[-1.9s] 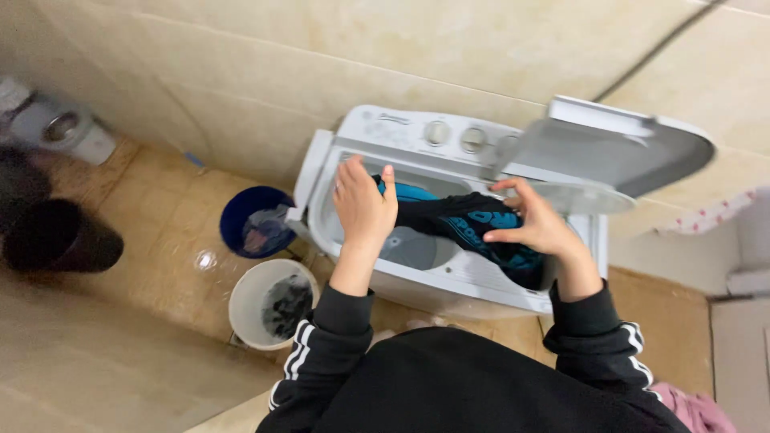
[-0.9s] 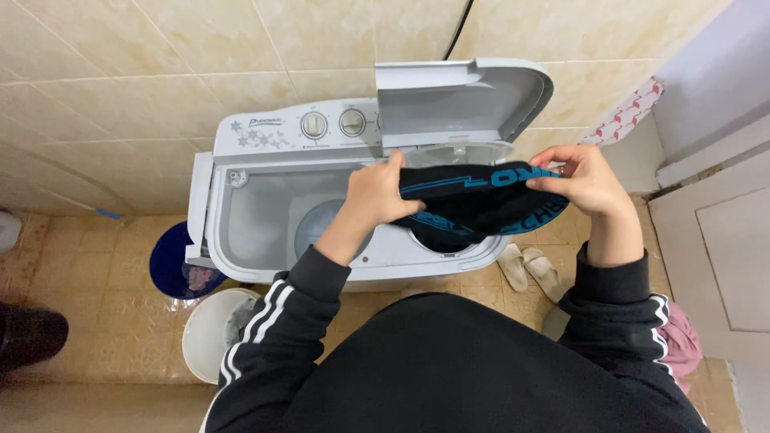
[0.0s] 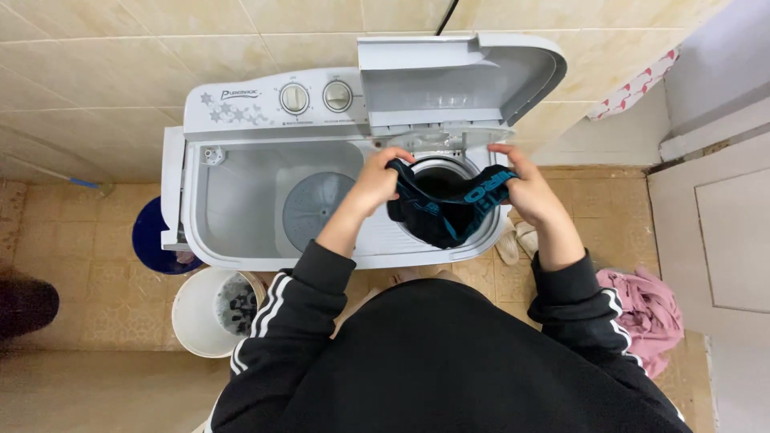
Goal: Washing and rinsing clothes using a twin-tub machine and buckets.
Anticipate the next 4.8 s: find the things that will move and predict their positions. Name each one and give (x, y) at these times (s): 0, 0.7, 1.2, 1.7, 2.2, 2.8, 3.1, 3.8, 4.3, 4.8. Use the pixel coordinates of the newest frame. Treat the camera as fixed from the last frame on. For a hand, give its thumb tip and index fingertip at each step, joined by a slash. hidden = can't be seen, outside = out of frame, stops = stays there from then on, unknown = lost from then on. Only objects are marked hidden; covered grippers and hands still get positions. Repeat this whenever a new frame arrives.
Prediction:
black and teal underwear: (448, 214) (428, 202) hidden hidden hidden hidden hidden hidden hidden hidden
black sock: hidden hidden hidden hidden hidden hidden hidden (266, 293) (242, 301) (247, 279)
left hand: (395, 175)/(413, 163) (410, 228)/(409, 203) (396, 230)/(395, 208) (378, 224)/(370, 203) (265, 302)/(250, 293) (264, 310)/(260, 309) (250, 314)/(235, 321) (233, 312)/(227, 314) (235, 308)/(248, 305) (243, 277)/(251, 276)
right hand: (501, 181)/(488, 149) (439, 231)/(430, 196) (404, 231)/(410, 205) (443, 202)/(454, 198) (299, 274)/(304, 268) (257, 274)/(255, 272) (264, 285)/(253, 281) (271, 297)/(272, 294) (241, 298)/(236, 295) (234, 268)/(235, 281)

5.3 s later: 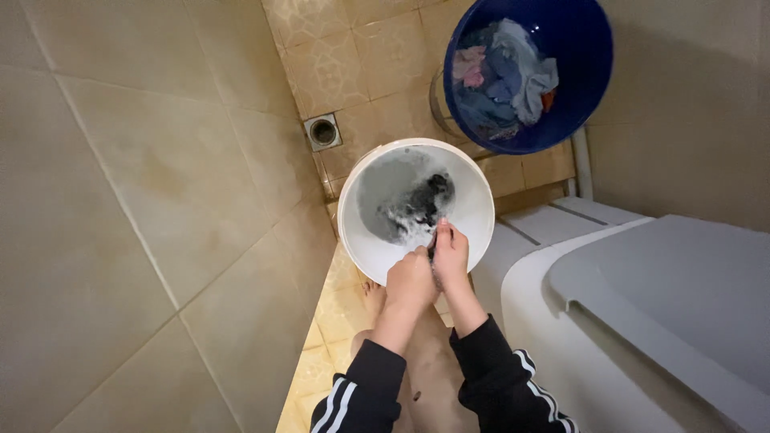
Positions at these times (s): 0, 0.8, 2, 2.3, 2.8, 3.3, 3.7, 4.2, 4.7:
black sock: (432, 255) (473, 357) outside outside outside hidden hidden hidden hidden
left hand: (433, 273)/(423, 261) (465, 379)/(451, 345) outside outside outside outside outside (369, 354)/(388, 338) (406, 285)/(400, 275)
right hand: (443, 221)/(433, 237) (498, 374)/(510, 339) outside outside outside outside outside (506, 430)/(497, 415) (448, 247)/(452, 231)

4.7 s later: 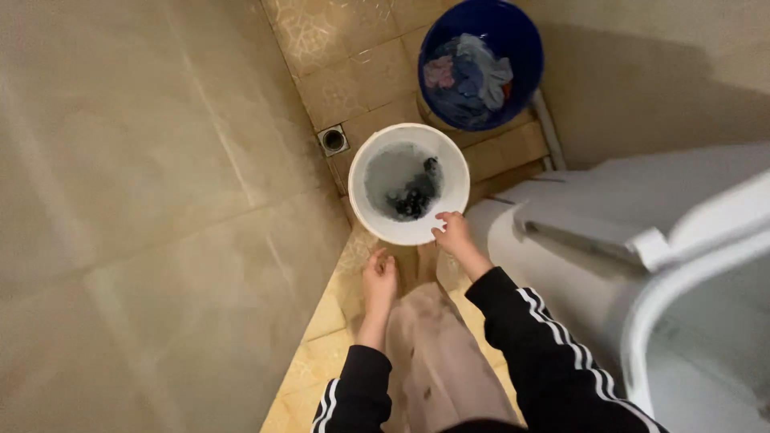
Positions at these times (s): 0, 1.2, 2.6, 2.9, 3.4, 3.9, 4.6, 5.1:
black sock: hidden (401, 184) (422, 214) (424, 217) (444, 231) (539, 428) outside outside
left hand: (392, 258)/(387, 251) (377, 192)/(349, 178) (417, 201)/(425, 214) (417, 205)/(423, 221) (415, 214)/(429, 215) (533, 407)/(537, 391) outside outside
right hand: (432, 229)/(437, 217) (408, 192)/(410, 195) (424, 200)/(426, 207) (432, 202)/(426, 212) (477, 217)/(468, 213) outside/(550, 407) outside outside

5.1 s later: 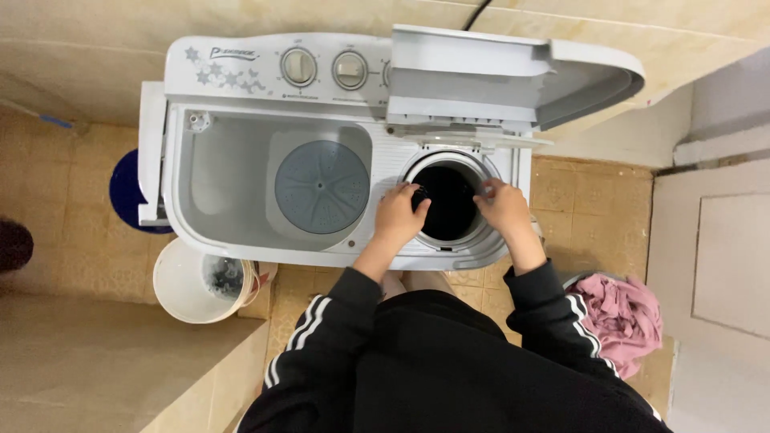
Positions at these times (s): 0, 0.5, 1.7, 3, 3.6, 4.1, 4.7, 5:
black sock: (226, 280) (226, 280) (226, 280) (245, 280) (213, 247) (168, 248) (181, 265) (184, 268)
left hand: (427, 203)/(417, 186) (264, 190)/(333, 162) (243, 301)/(242, 306) (192, 312)/(176, 315) (146, 320)/(146, 285) (155, 316)/(150, 282) (140, 321)/(136, 282) (137, 325)/(135, 284)
right hand: (478, 198)/(486, 182) (426, 193)/(423, 187) (237, 276)/(230, 261) (256, 280)/(248, 271) (232, 249)/(229, 243) (192, 238)/(182, 225) (197, 265)/(199, 268) (201, 267)/(201, 269)

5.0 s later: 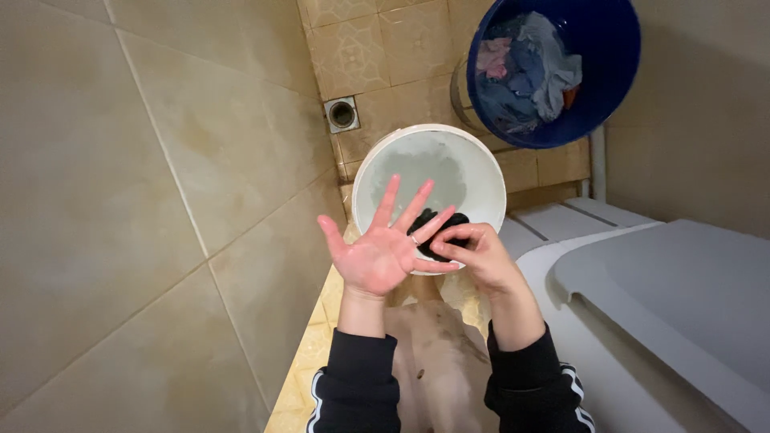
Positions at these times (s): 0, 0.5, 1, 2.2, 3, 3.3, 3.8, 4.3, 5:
black sock: (439, 235) (451, 222) (440, 234) (458, 254) outside outside outside outside hidden
left hand: (314, 214)/(396, 174) (388, 208)/(371, 187) (420, 210)/(436, 213) (449, 232)/(450, 234) outside outside outside outside outside
right hand: (441, 248)/(434, 243) (463, 216)/(455, 191) (459, 215)/(456, 211) (483, 228)/(465, 226) outside outside outside outside outside

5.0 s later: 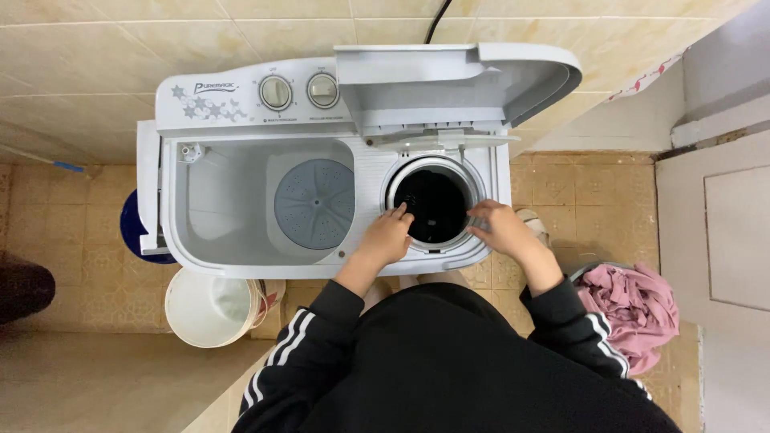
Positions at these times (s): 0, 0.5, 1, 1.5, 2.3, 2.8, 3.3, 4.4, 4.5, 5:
white plastic bucket: (219, 304) (219, 304) (219, 304) (219, 304) (219, 304) (262, 295) (260, 317) (184, 345) (162, 356) (82, 359)
left hand: (407, 240)/(410, 221) (418, 236)/(420, 234) (440, 220)/(438, 219) (415, 220)/(411, 217) (252, 318)/(269, 320) (288, 322)/(297, 342) (289, 345)/(297, 353) (160, 432)/outside outside (36, 354)/outside
right hand: (469, 234)/(467, 217) (439, 214)/(445, 200) (445, 215)/(450, 202) (418, 217)/(421, 200) (260, 284)/(258, 273) (287, 261)/(293, 244) (287, 274)/(288, 263) (254, 305)/(257, 306) (246, 306)/(248, 305) (239, 266)/(227, 278)

